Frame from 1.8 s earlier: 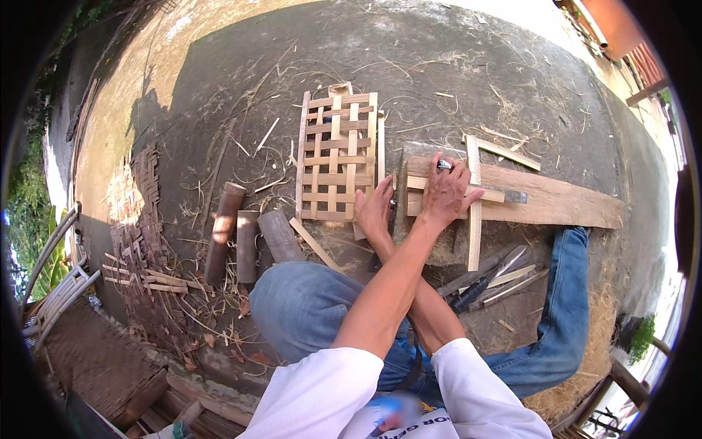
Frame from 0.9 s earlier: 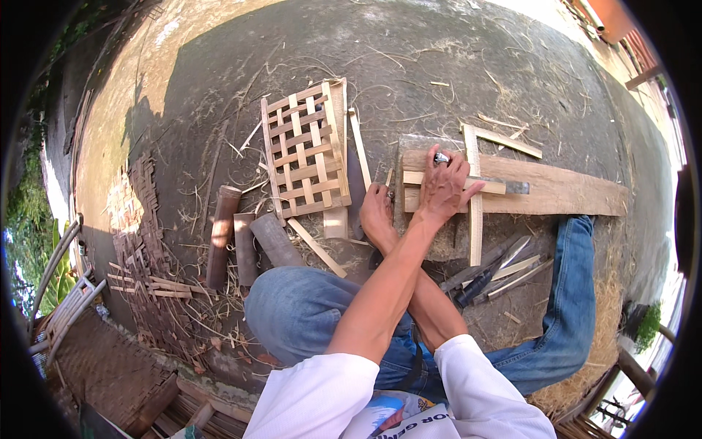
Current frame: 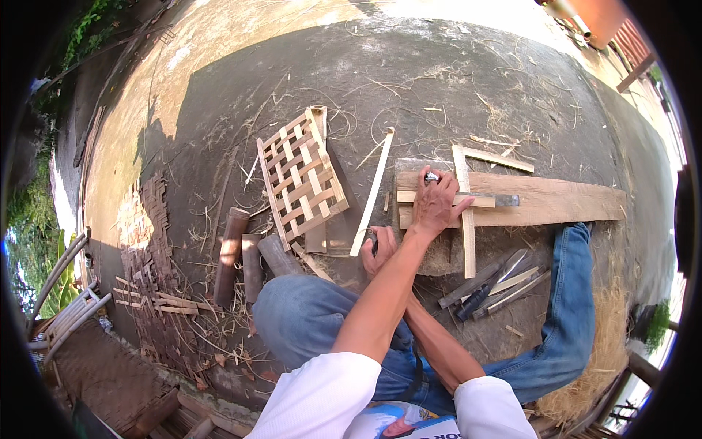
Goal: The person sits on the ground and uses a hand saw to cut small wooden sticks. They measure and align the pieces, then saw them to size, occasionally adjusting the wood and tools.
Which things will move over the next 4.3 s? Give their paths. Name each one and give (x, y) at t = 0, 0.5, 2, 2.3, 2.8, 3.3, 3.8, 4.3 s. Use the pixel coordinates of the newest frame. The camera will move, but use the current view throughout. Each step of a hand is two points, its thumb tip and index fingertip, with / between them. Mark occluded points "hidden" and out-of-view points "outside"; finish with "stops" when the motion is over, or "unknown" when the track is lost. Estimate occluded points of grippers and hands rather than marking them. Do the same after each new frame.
hand saw: (346, 209) (380, 218) (517, 249) (509, 250) (505, 247) (507, 241) (508, 248) (512, 219)
right hand: (369, 242)/(374, 229) (400, 258)/(401, 258) (508, 302)/(516, 291) (499, 308)/(508, 296) (495, 306)/(500, 298) (495, 297)/(503, 285) (495, 308)/(501, 298) (501, 280)/(507, 268)

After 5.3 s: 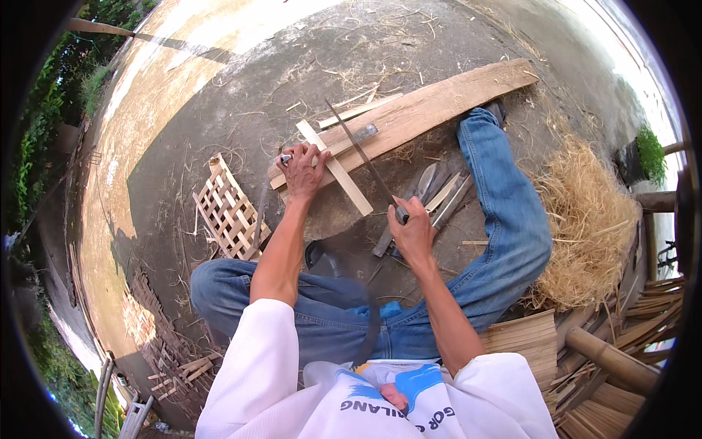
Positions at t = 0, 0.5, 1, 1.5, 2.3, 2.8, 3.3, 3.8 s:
hand saw: (365, 160) (363, 159) (365, 161) (365, 162) (366, 165) (373, 178) (373, 174) (367, 171)
short pale bamboo slat: (311, 162) (309, 162) (312, 161) (318, 157) (328, 155) stops
left hand: (328, 154)/(318, 154) (324, 153)/(316, 154) (318, 153)/(315, 158) (320, 158)/(319, 155) (352, 152)/(344, 145) (350, 154)/(345, 150) stops
right hand: (392, 209)/(393, 195) (387, 209)/(388, 193) (385, 208)/(388, 193) (387, 207)/(393, 195) (392, 212)/(396, 200) (399, 231)/(399, 217) (399, 227)/(400, 214) (394, 219)/(395, 205)

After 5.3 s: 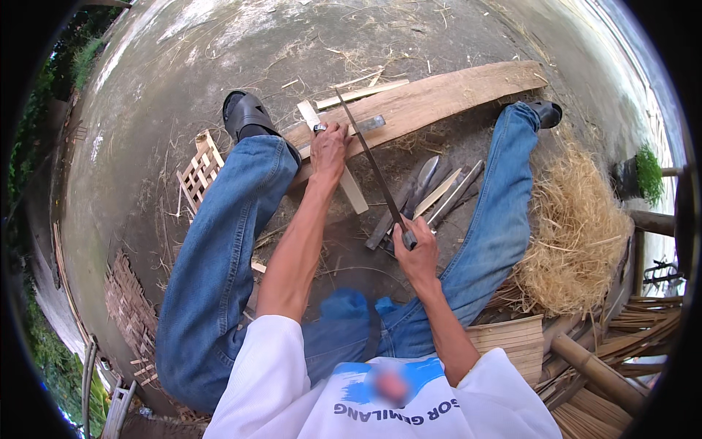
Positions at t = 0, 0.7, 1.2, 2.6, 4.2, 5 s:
hand saw: (374, 168) (365, 131) (361, 131) (380, 163) (462, 214) (432, 197)
short pale bamboo slat: (324, 144) (328, 141) (325, 142) (323, 143) (302, 149) (286, 150)
small grey bamboo offcut: (373, 123) (376, 125) (376, 124) (389, 130) stops
left hand: (351, 139)/(344, 135) (352, 138)/(348, 132) (354, 138)/(348, 133) (350, 135)/(343, 131) (338, 148)/(335, 142) (318, 133)/(310, 120)
right hand: (398, 223)/(398, 208) (384, 183)/(385, 168) (384, 180)/(385, 166) (396, 214)/(397, 200) (437, 227)/(432, 228) (384, 179)/(397, 165)

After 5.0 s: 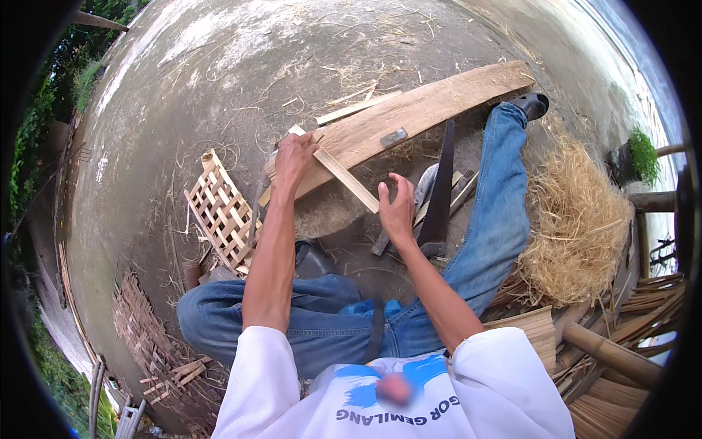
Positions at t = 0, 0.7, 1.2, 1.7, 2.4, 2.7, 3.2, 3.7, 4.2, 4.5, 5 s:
short pale bamboo slat: (288, 165) (295, 171) (296, 166) (297, 169) (300, 168) (305, 166) (334, 153) (360, 166) (405, 131) (397, 138) (386, 144)
small grey bamboo offcut: (393, 138) (404, 165) hidden hidden hidden hidden hidden hidden hidden hidden hidden
grey bamboo slat: (384, 239) (384, 239) (384, 239) (394, 217) (396, 203) (421, 193) (378, 151) (363, 156) (406, 132) (398, 138) (390, 141)
left hand: (318, 147)/(310, 135) (328, 155)/(324, 141) (328, 152)/(323, 138) (330, 157)/(324, 142) (328, 159)/(323, 145) (330, 157)/(324, 145) (365, 136)/(355, 122) (366, 136)/(368, 141) (366, 150)/(365, 152) (357, 143)/(352, 138) (340, 144)/(340, 136)
right hand: (384, 186)/(395, 172) (408, 154)/(400, 163) (560, 173)/(550, 165) (387, 218)/(390, 205) (388, 214)/(407, 201) (419, 190)/(420, 200) (382, 154)/(378, 159) (364, 165)/(362, 164) (414, 132)/(413, 130) (405, 139)/(405, 136) (397, 145)/(393, 146)

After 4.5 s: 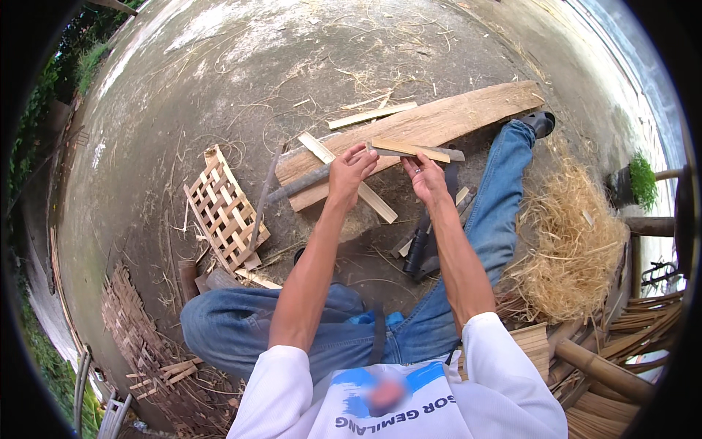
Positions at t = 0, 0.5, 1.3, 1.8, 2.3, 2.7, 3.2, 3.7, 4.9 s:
short pale bamboo slat: (410, 150) (399, 156) (436, 153) (434, 161) (415, 181) (411, 185) (410, 186) (409, 187) (373, 148)
grey bamboo slat: (417, 153) (408, 155) (440, 163) (418, 177) (408, 192) (409, 189) (410, 187) (409, 188) (381, 153)
left hand: (372, 153)/(365, 146) (354, 153)/(353, 144) (378, 126)/(373, 126) (416, 137)/(422, 129) (395, 129)/(395, 118) (411, 138)/(414, 133) (414, 139)/(416, 138) (414, 138)/(418, 140) (349, 123)/(317, 112)
right hand: (417, 152)/(416, 149) (409, 157)/(404, 157) (441, 153)/(437, 140) (436, 163)/(430, 153) (413, 183)/(416, 159) (407, 184)/(411, 160) (406, 183)/(412, 162) (407, 183)/(413, 161) (392, 166)/(395, 169)

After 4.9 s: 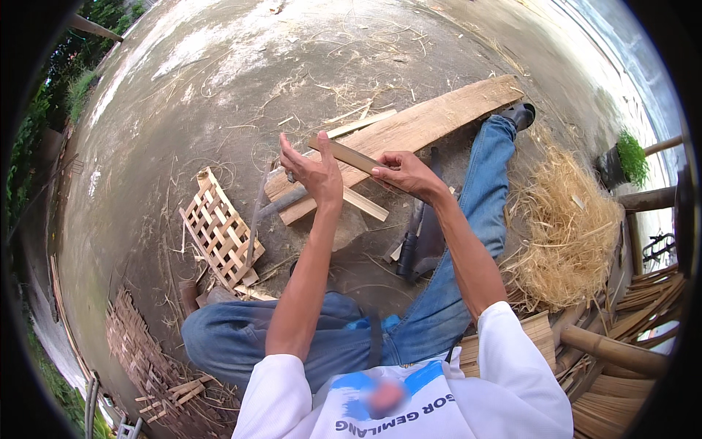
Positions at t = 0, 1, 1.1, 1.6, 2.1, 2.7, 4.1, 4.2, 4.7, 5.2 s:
short pale bamboo slat: (353, 158) (371, 180) (370, 180) (369, 184) (363, 179) (364, 180) (284, 167) (287, 165) (300, 171) (306, 182)
grey bamboo slat: (287, 201) (287, 201) (287, 201) (287, 201) (287, 201) (287, 201) (287, 201) (300, 192) (382, 145) (380, 144)
grey bamboo slat: (358, 161) (416, 184) (414, 183) (420, 182) (416, 178) (420, 184) (330, 130) (334, 128) (347, 140) (354, 155)
left hand: (328, 136)/(297, 128) (386, 188)/(387, 156) (388, 187)/(386, 155) (384, 186)/(381, 155) (379, 185)/(378, 156) (383, 184)/(378, 159) (293, 167)/(289, 151) (296, 166)/(292, 150) (307, 170)/(304, 155) (317, 180)/(310, 160)
right hand: (373, 173)/(378, 176) (394, 183)/(389, 182) (393, 184)/(386, 182) (391, 184)/(385, 180) (386, 179)/(381, 175) (386, 184)/(379, 181) (331, 191)/(322, 171) (327, 190)/(318, 173) (399, 163)/(404, 149) (350, 174)/(328, 165)

